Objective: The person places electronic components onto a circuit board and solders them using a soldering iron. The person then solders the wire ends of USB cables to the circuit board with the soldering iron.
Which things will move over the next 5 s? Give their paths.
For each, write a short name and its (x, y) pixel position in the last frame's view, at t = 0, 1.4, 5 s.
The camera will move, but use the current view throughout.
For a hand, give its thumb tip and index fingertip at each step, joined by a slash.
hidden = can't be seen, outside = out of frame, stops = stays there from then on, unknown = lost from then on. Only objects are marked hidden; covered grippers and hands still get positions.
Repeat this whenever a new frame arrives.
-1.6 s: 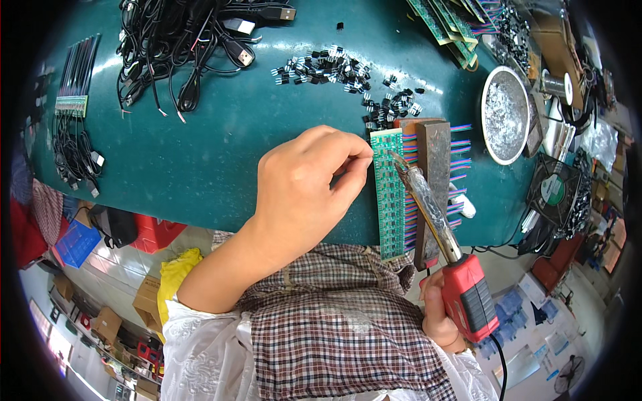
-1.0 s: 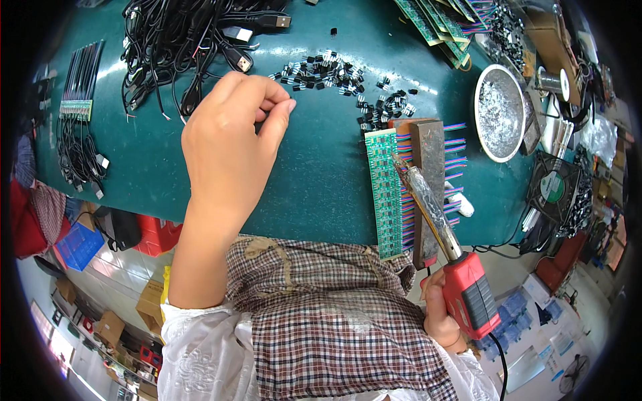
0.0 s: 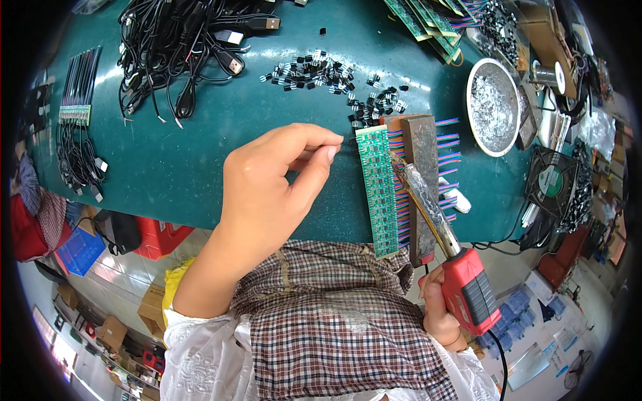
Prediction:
red soldering iron: (458, 263) (444, 264) (449, 267)
small black pin connector: (341, 143) (362, 165) hidden
left hand: (326, 151)/(333, 138) (343, 169)/(348, 162) (345, 169)/(349, 160)

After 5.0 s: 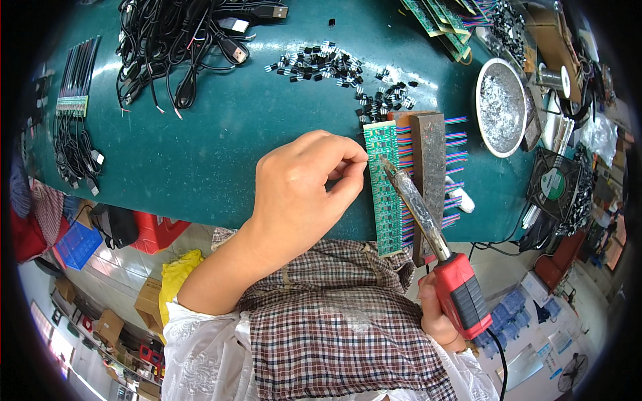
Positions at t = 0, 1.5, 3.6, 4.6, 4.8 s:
left hand: (349, 164)/(354, 156) (348, 173)/(357, 166) (349, 175)/(355, 169) (302, 86)/(298, 80) (298, 105)/(295, 98)

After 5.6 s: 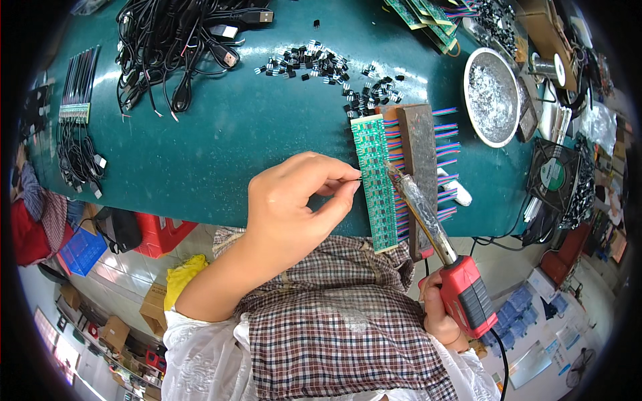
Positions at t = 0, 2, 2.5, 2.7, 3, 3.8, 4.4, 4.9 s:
red soldering iron: (455, 269) (438, 272) (444, 272) (442, 271) (443, 270) (539, 246) (527, 213) (461, 278)
small black pin connector: hidden hidden hidden hidden hidden (271, 67) (296, 124) (362, 188)
right hand: (417, 295)/(423, 282) (412, 289)/(423, 282) (411, 292)/(423, 283) (411, 289)/(423, 281) (409, 289)/(421, 282) (500, 254)/(503, 245) (495, 235)/(503, 223) (421, 295)/(430, 287)

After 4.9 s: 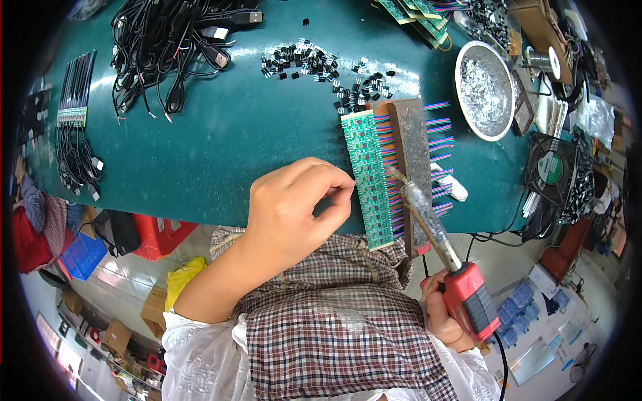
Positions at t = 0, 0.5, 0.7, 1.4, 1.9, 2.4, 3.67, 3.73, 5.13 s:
red soldering iron: (459, 275) (435, 270) (434, 270) (434, 271) (437, 275) (445, 276) (442, 279) stops
right hand: (419, 293)/(428, 284) (407, 286)/(421, 278) (407, 287)/(420, 278) (406, 290)/(419, 281) (408, 291)/(420, 283) stops

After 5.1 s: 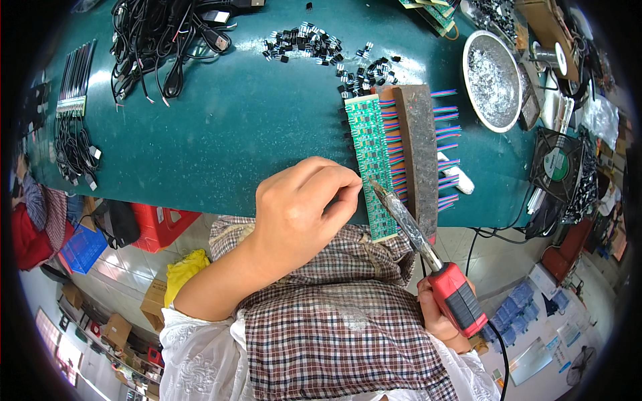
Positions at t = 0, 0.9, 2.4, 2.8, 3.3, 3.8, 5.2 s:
left hand: (345, 183)/(349, 180) (311, 135)/(317, 125) (347, 191)/(351, 188) (348, 192)/(351, 189) (347, 191)/(352, 188) (348, 191)/(352, 188) (261, 70)/(251, 62)

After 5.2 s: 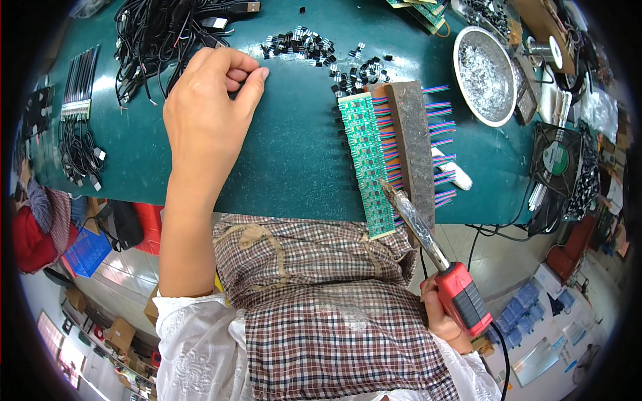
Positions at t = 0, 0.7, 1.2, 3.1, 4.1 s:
red soldering iron: (449, 274) (449, 275) (442, 278) (435, 279) (452, 299)
small black pin connector: hidden (296, 121) (362, 197) (362, 198) hidden
left hand: (258, 73)/(247, 66) (291, 129)/(283, 127) (346, 201)/(348, 195) (343, 199)/(349, 196) (265, 60)/(258, 54)
right hand: (414, 292)/(422, 286) (414, 293)/(423, 284) (414, 293)/(427, 283) (417, 291)/(423, 287) (431, 295)/(440, 297)

